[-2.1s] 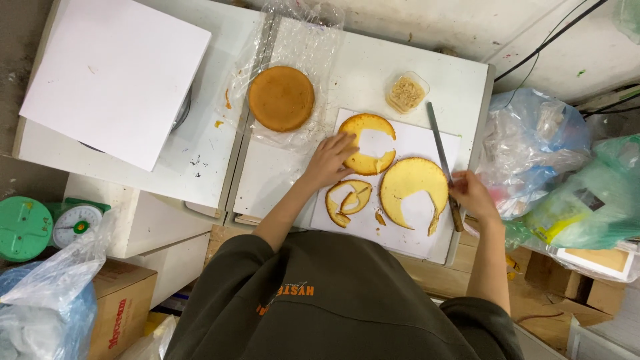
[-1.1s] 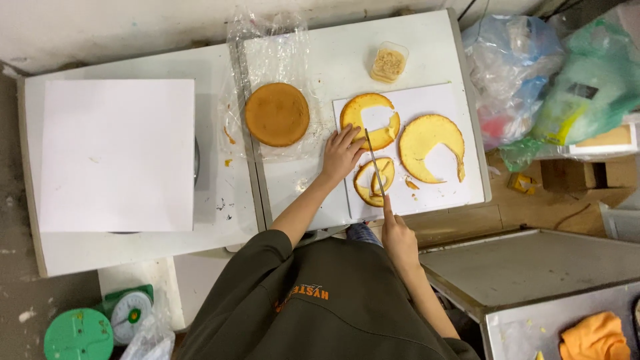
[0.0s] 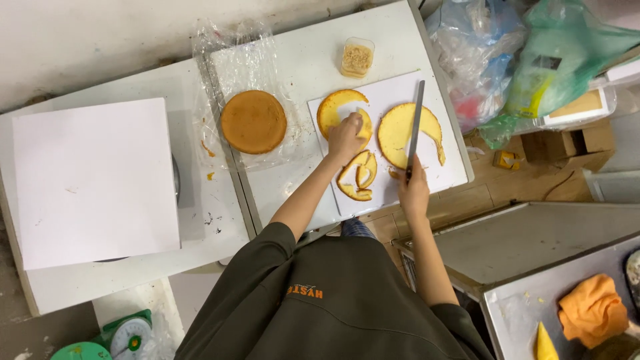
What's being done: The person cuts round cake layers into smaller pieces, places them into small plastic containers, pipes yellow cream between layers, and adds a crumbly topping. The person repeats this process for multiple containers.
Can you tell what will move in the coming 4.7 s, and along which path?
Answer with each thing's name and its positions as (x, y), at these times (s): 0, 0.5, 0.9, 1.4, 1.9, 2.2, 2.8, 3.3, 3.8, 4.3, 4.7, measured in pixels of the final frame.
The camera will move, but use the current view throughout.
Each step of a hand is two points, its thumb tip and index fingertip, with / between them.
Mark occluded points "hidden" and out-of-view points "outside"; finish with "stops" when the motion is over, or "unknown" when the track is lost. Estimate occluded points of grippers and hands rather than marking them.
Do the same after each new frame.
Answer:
long serrated knife with wooden handle: (414, 138) (445, 121) stops
small clear plastic container of layered cake: (356, 58) (356, 58) (356, 58) (356, 58) (387, 54) (396, 84) (366, 102) (365, 101) (365, 105) (366, 94) (369, 97)
small yellow cake layer with cut-out hole: (342, 116) (359, 112) (364, 109) (365, 103) (362, 107) (364, 104) (370, 93) (385, 79) stops
left hand: (365, 138)/(360, 116) (354, 123)/(343, 114) (349, 126)/(340, 109) (344, 134)/(350, 112) (351, 111)/(361, 111) (349, 109)/(359, 107) (352, 116)/(355, 81) (353, 117)/(354, 79) (345, 108)/(347, 75) (357, 143)/(341, 85) (357, 148)/(345, 90)
right hand: (401, 169)/(415, 152) (371, 121)/(376, 103) (367, 121)/(366, 102) (389, 82)/(419, 35) (382, 72)/(399, 40) (396, 108)/(388, 69) (366, 126)/(353, 90) (371, 124)/(356, 90) (364, 127)/(356, 93) (352, 107)/(357, 88) (358, 108)/(361, 91)

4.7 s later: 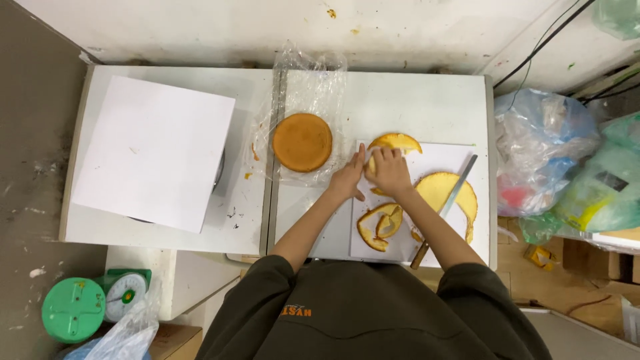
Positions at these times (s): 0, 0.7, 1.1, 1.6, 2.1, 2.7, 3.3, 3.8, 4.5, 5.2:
small clear plastic container of layered cake: (380, 163) (397, 190) (405, 219) (410, 246) (404, 243) (395, 240) (402, 245) (398, 242) (405, 243) (410, 242)
left hand: (361, 204)/(361, 148) (373, 240)/(376, 194) (392, 291)/(401, 217) (370, 334)/(405, 244) (393, 280)/(405, 243) (369, 318)/(401, 271) (369, 340)/(393, 287) (367, 339)/(408, 279) (369, 337)/(390, 265) (384, 305)/(374, 252)
right hand: (370, 168)/(376, 153) (420, 183)/(401, 171) (426, 215)/(415, 197) (437, 245)/(423, 218) (468, 267)/(409, 192) (436, 244)/(385, 206) (442, 224)/(382, 209) (435, 223)/(377, 208) (443, 227)/(385, 205) (453, 249)/(401, 202)

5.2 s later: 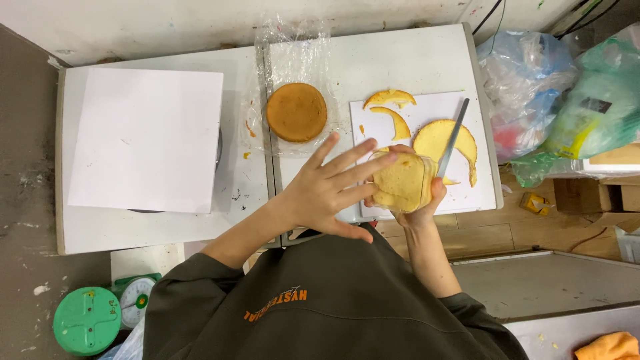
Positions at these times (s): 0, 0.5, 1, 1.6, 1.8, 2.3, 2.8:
small clear plastic container of layered cake: (403, 182) (407, 191) (402, 193) (395, 188) (391, 184) (387, 194) (484, 230)
left hand: (377, 237)/(365, 189) (391, 241)/(393, 169) (370, 278)/(397, 190) (344, 274)/(386, 193) (352, 267)/(390, 204) (349, 276)/(391, 213) (457, 244)/(476, 207)
right hand: (445, 181)/(393, 148) (436, 209)/(415, 156) (418, 215)/(409, 160) (430, 191)/(390, 156) (428, 173)/(381, 161) (422, 186)/(383, 177) (524, 266)/(470, 211)

